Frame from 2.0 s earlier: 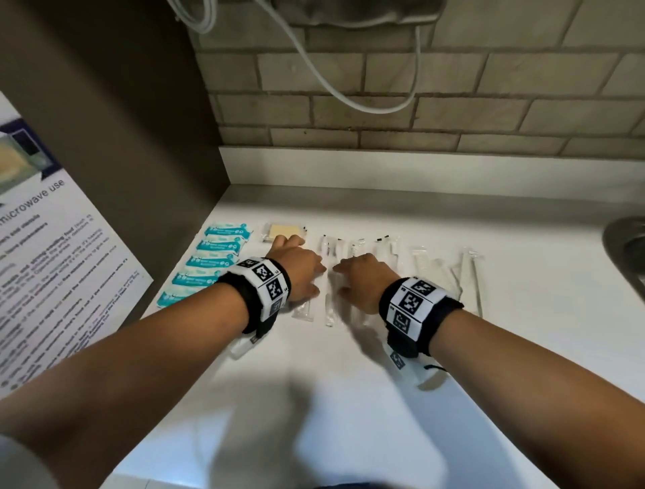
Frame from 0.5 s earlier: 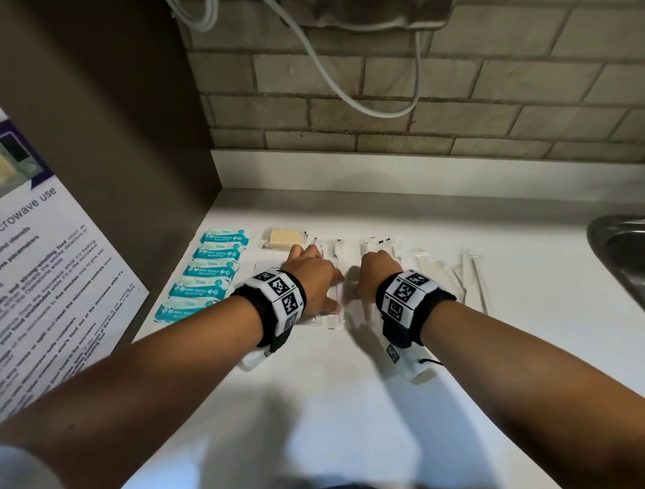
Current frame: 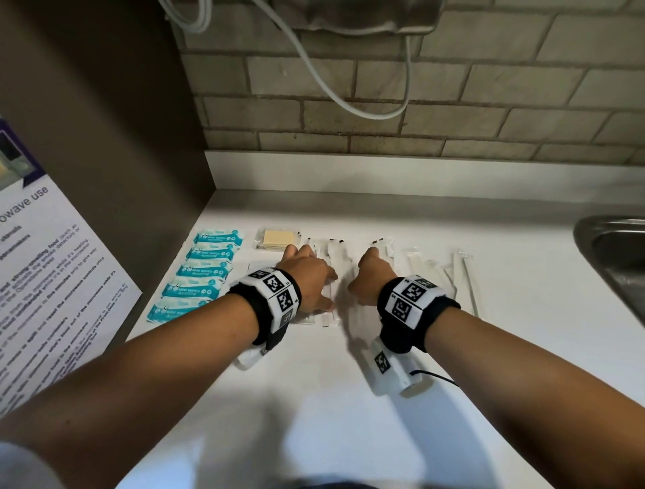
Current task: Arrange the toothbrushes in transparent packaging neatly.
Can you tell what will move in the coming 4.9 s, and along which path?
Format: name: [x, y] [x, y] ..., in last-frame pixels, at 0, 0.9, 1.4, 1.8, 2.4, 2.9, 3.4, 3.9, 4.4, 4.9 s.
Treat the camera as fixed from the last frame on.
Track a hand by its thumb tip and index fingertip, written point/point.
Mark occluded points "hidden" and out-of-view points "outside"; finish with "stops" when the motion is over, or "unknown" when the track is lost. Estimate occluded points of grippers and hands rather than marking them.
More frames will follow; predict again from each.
toothbrush in clear wrapper: [377, 281] [377, 281] [377, 281] [382, 284] [365, 285] stops
white item in clear sleeve: [438, 283] [438, 283] [438, 283] [438, 283] [438, 283] [442, 288] [440, 291] [438, 294] [432, 293] [429, 294]
white item in clear sleeve: [461, 283] [461, 283] [461, 283] [461, 283] [461, 283] hidden hidden hidden [459, 286] [480, 281]
left hand: [336, 305]/[333, 278] [335, 307]/[318, 297] [341, 302]/[331, 288] [398, 304]/[383, 282] [388, 319]/[372, 284] [425, 294]/[420, 277] [428, 316]/[416, 313] [452, 305]/[435, 300] [457, 307]/[445, 294] [479, 303]/[484, 302]
right hand: [354, 284]/[365, 260] [362, 295]/[348, 266] [373, 293]/[358, 259] [406, 293]/[399, 277] [400, 302]/[393, 291] [449, 286]/[433, 277] [451, 285]/[451, 285] [461, 283]/[450, 271] [467, 299]/[469, 276] [497, 284]/[494, 267]

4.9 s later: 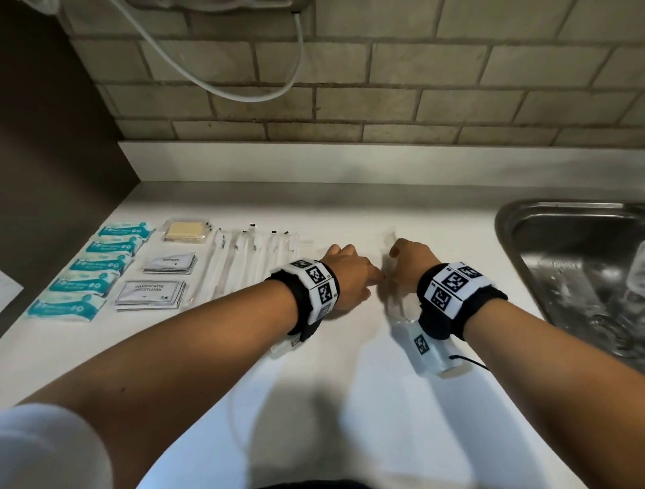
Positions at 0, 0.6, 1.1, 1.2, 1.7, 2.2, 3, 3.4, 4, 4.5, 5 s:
white item in clear sleeve: [389, 268] [349, 242] [341, 238] [339, 239] [359, 280] [353, 286] [345, 287] [343, 285] [336, 277] stops
white item in clear sleeve: [363, 278] [363, 278] [366, 288] [367, 286] [380, 278] [377, 280] [368, 285] [364, 285] stops
white item in clear sleeve: hidden [376, 291] [378, 290] [379, 289] [397, 287] [393, 284] stops
left hand: [369, 290]/[379, 289] [358, 260]/[356, 221] [355, 233]/[350, 215] [353, 236]/[347, 216] [374, 273]/[364, 254] [381, 293]/[382, 277] [356, 320]/[350, 295] [349, 316]/[344, 288] [326, 309]/[323, 289] stops
right hand: [394, 271]/[397, 254] [354, 259]/[363, 231] [348, 292]/[379, 283] [354, 299]/[372, 291] [383, 286]/[393, 287] [386, 278]/[406, 272] [368, 320]/[369, 299] [355, 302]/[352, 282] [346, 297]/[342, 292] stops

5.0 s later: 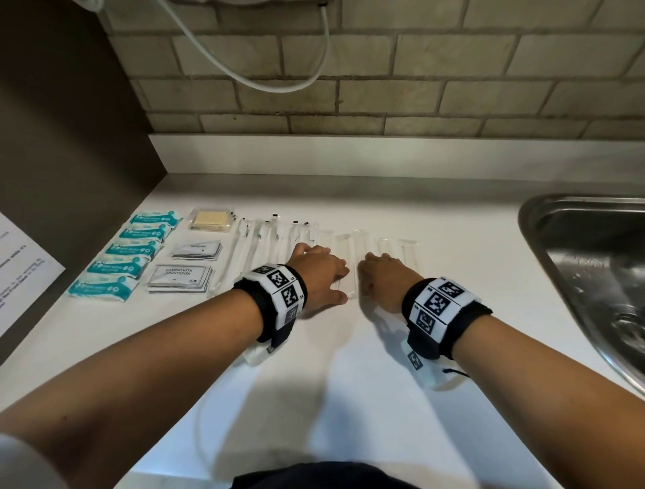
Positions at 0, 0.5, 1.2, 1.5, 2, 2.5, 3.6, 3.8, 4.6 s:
white item in clear sleeve: [411, 272] [409, 273] [397, 270] stops
left hand: [349, 297]/[343, 278] [398, 289]/[397, 262] [393, 292]/[385, 269] [392, 292]/[385, 269] [394, 294]/[385, 270] [393, 294]/[385, 271] [337, 287]/[328, 269] [339, 287]/[332, 264] [340, 290]/[331, 274]
right hand: [370, 283]/[367, 280] [400, 304]/[403, 278] [394, 297]/[395, 270] [394, 297]/[396, 267] [403, 298]/[405, 276] [400, 298]/[405, 277] [346, 281]/[352, 274] stops

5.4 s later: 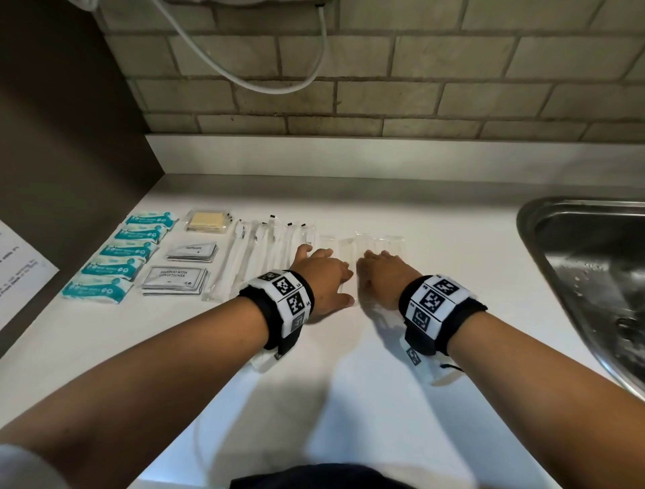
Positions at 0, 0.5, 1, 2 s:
left hand: [355, 299]/[345, 286] [358, 298]/[344, 287] [376, 295]/[368, 279] [397, 300]/[390, 285]
right hand: [364, 280]/[365, 279] [367, 287]/[367, 281] [389, 303]/[390, 279] [400, 299]/[401, 283]

